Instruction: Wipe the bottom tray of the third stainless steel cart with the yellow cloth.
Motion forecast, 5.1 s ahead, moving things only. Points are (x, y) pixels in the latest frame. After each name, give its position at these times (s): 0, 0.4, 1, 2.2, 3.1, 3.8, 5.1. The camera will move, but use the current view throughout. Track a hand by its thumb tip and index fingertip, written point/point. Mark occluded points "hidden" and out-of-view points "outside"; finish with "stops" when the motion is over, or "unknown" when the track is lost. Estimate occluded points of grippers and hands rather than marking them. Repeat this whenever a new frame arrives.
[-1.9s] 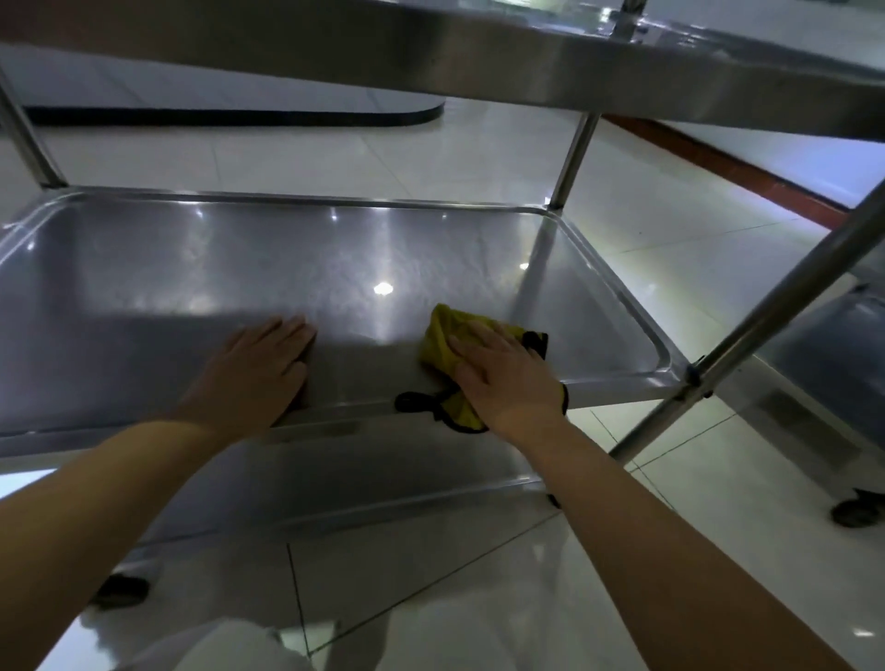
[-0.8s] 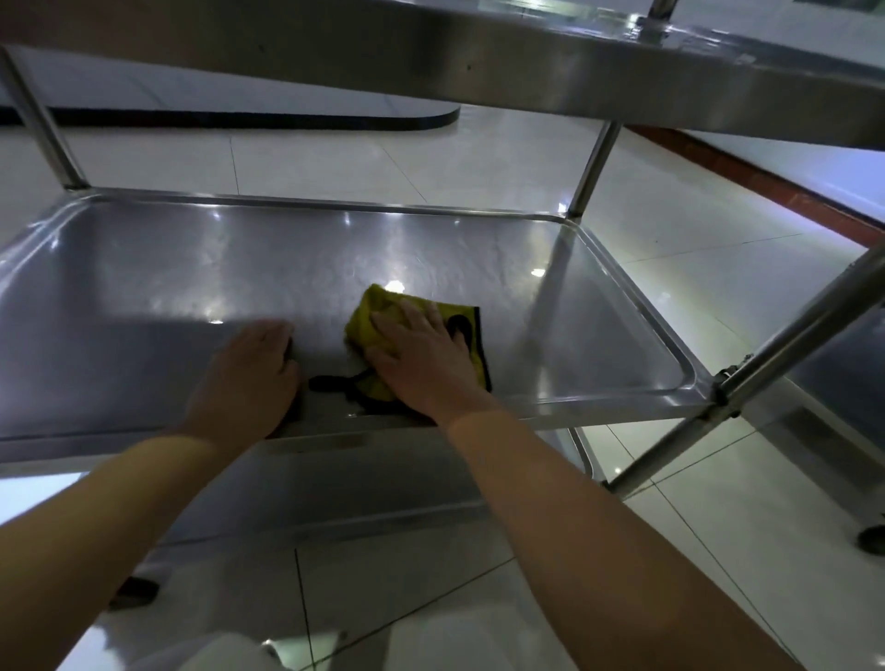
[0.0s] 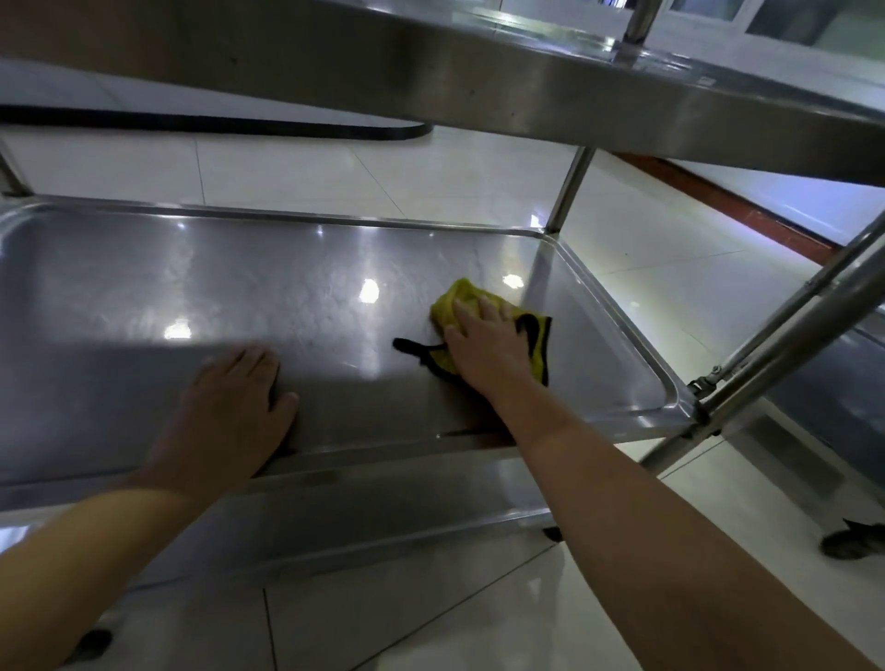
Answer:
yellow cloth with black trim: (484, 329) (373, 318) (594, 300) (439, 352) (607, 389) (520, 413) (429, 414)
left hand: (295, 390)/(270, 369) (289, 386)/(273, 338) (293, 394)/(267, 370) (338, 381)/(307, 345) (277, 482)/(233, 386) (251, 532)/(238, 404) outside/(54, 529)
right hand: (449, 326)/(451, 301) (342, 316)/(338, 286) (575, 301)/(576, 286) (418, 356)/(408, 321) (581, 394)/(572, 356) (485, 422)/(480, 377) (409, 415)/(410, 374)

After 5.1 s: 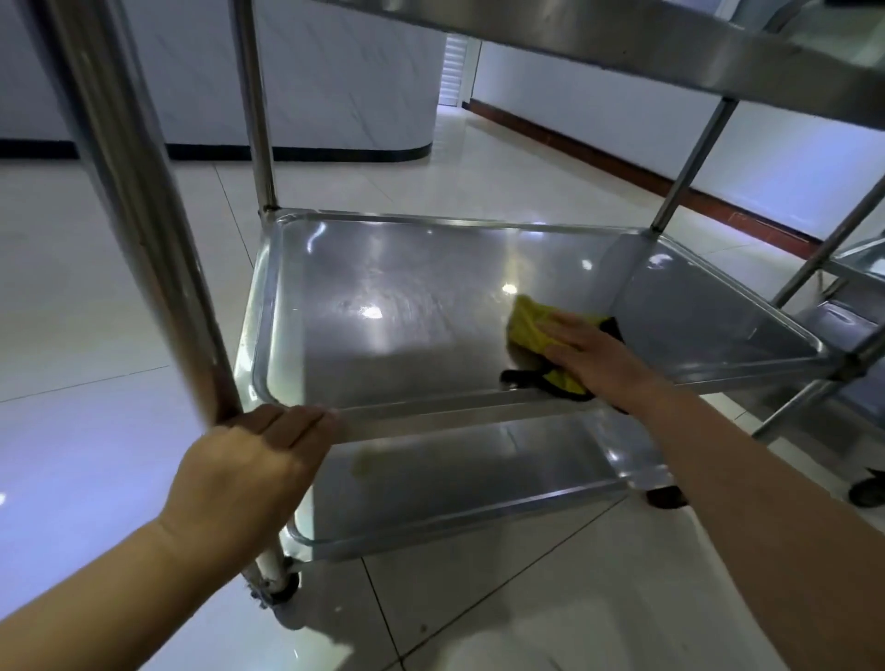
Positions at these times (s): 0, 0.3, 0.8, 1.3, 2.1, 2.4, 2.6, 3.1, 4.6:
yellow cloth with black trim: (556, 346) (576, 338) (325, 336) (523, 311) (379, 285) (307, 288) (361, 276) (581, 274) (328, 324)
left hand: (289, 443)/(320, 421) (289, 428)/(325, 413) (287, 418)/(325, 411) (396, 404)/(373, 380) (409, 416)/(389, 376) (404, 412)/(382, 369) (406, 413)/(388, 372) (411, 412)/(379, 360) (381, 404)/(375, 407)
right hand: (542, 346)/(533, 318) (552, 332)/(542, 324) (295, 342)/(279, 313) (491, 302)/(487, 288) (360, 290)/(345, 267) (293, 301)/(271, 275) (349, 285)/(332, 260) (565, 270)/(568, 255) (330, 350)/(295, 326)

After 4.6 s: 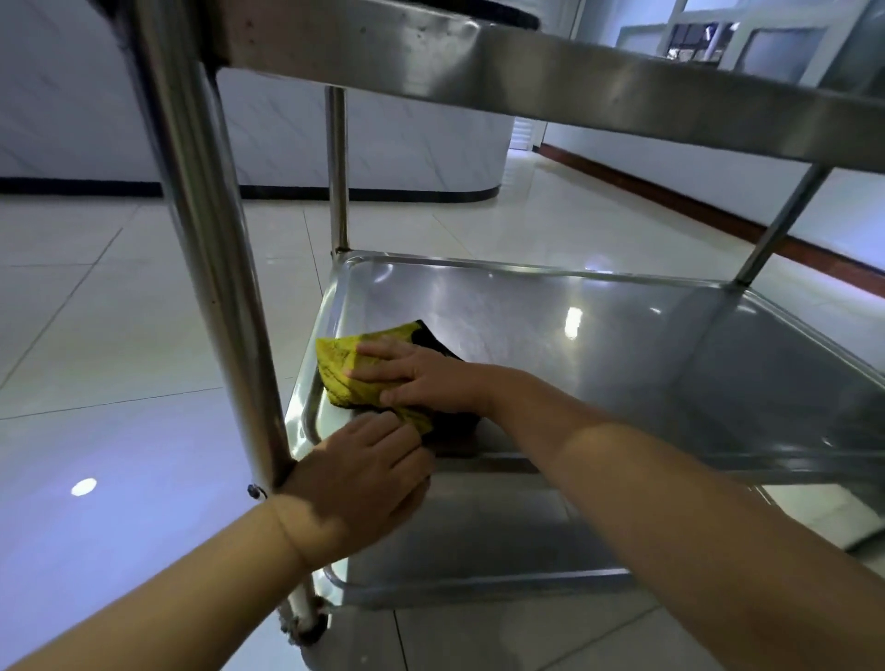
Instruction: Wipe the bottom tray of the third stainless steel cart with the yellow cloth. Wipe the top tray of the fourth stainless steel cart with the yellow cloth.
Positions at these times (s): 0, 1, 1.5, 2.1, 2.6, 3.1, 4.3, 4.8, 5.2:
yellow cloth with black trim: (382, 371) (357, 507) (455, 487) (760, 470) outside outside hidden hidden outside
left hand: (426, 464)/(419, 465) (242, 600)/(236, 623) (369, 583)/(368, 596) (742, 528)/(740, 514) (744, 517)/(774, 469) (757, 494)/(766, 469) unknown
right hand: (382, 398)/(351, 370) (341, 582)/(325, 470) (427, 516)/(443, 458) (727, 488)/(752, 447) (877, 483)/outside outside unknown

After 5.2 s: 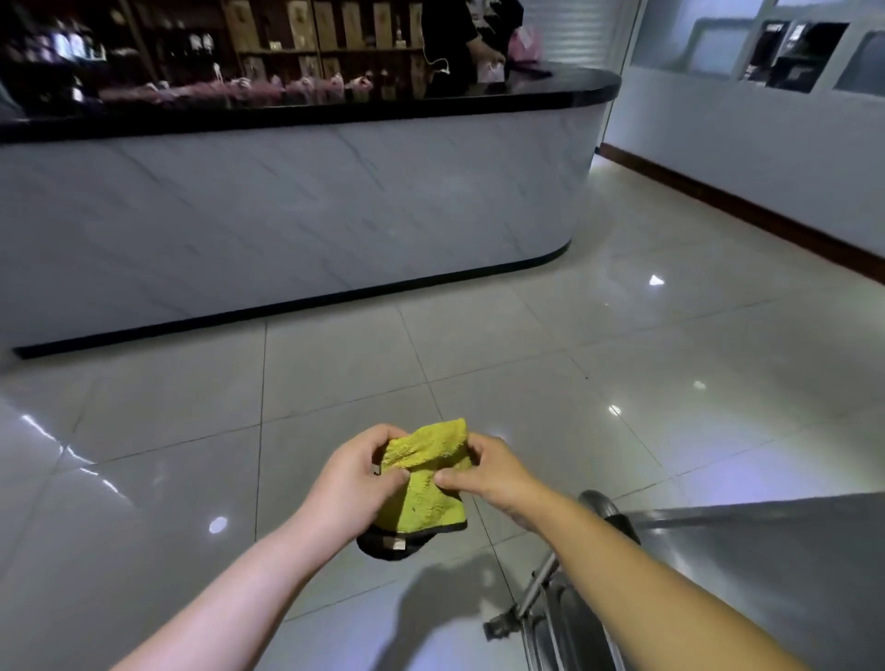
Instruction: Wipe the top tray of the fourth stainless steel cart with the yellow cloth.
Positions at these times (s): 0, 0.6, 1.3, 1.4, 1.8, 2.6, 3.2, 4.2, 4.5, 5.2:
yellow cloth with black trim: (420, 487) (468, 319) (621, 293) (645, 287) (723, 324) (636, 443) (600, 567) outside outside (636, 638)
left hand: (408, 475)/(414, 453) (463, 311)/(470, 302) (638, 275)/(628, 274) (659, 271)/(648, 268) (743, 313)/(739, 309) (701, 451)/(702, 465) (659, 537)/(685, 571) (667, 603)/(701, 646) (668, 597)/(706, 643) (702, 578)/(754, 636)
right hand: (431, 483)/(430, 451) (480, 316)/(479, 315) (633, 312)/(644, 309) (660, 308)/(665, 303) (735, 341)/(737, 338) (632, 447)/(627, 437) (619, 565)/(604, 574) outside outside (657, 632)/outside

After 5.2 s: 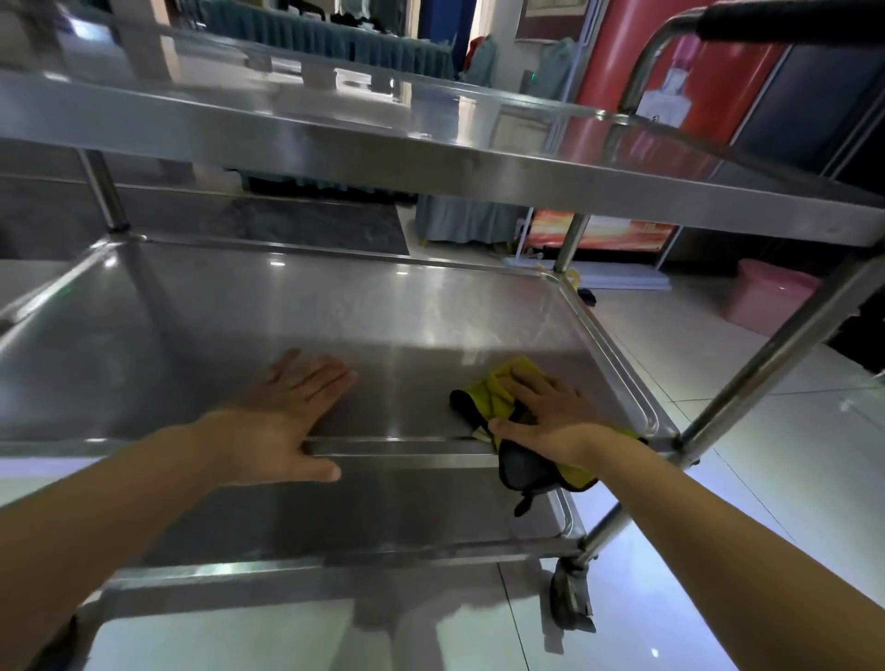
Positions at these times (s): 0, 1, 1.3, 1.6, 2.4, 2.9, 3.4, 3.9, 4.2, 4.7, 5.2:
yellow cloth with black trim: (528, 421) (386, 365) (496, 370) (585, 370) (485, 354) (552, 337) (387, 354) (562, 356) (601, 389) (421, 410) (603, 396)
left hand: (348, 465)/(347, 367) (323, 429)/(299, 333) (323, 433)/(290, 366) (343, 419)/(306, 361) (352, 416)/(307, 363) (347, 438)/(321, 358) (345, 444)/(313, 352) (351, 436)/(326, 333) (353, 436)/(328, 334) (352, 435)/(328, 332) (354, 435)/(333, 342)
right hand: (492, 418)/(498, 371) (340, 372)/(348, 324) (467, 381)/(471, 328) (550, 359)/(569, 330) (448, 349)/(461, 313) (514, 321)/(540, 307) (352, 350)/(346, 315) (543, 349)/(539, 341) (571, 372)/(579, 357) (378, 411)/(396, 390) (586, 390)/(602, 413)

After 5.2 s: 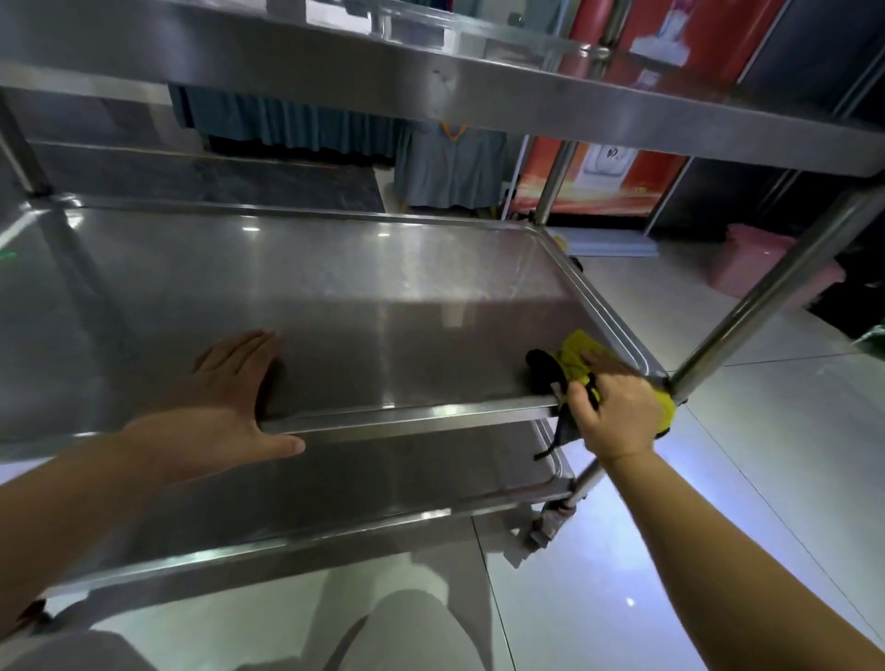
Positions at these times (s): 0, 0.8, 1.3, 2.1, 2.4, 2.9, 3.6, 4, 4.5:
yellow cloth with black trim: (595, 385) (433, 375) (386, 349) (405, 342) (424, 329) (234, 323) (430, 276) (273, 265) (201, 340)
left hand: (302, 443)/(280, 329) (249, 417)/(243, 299) (144, 394)/(121, 297) (141, 401)/(116, 297) (168, 394)/(118, 290) (138, 396)/(92, 278) (141, 387)/(114, 279) (140, 407)/(121, 315) (103, 402)/(66, 353)
right hand: (575, 378)/(593, 402) (393, 374)/(412, 368) (347, 343)/(366, 343) (362, 323)/(386, 294) (368, 316)/(405, 284) (164, 317)/(182, 270) (384, 261)/(430, 251) (220, 259)/(248, 227) (149, 366)/(120, 312)

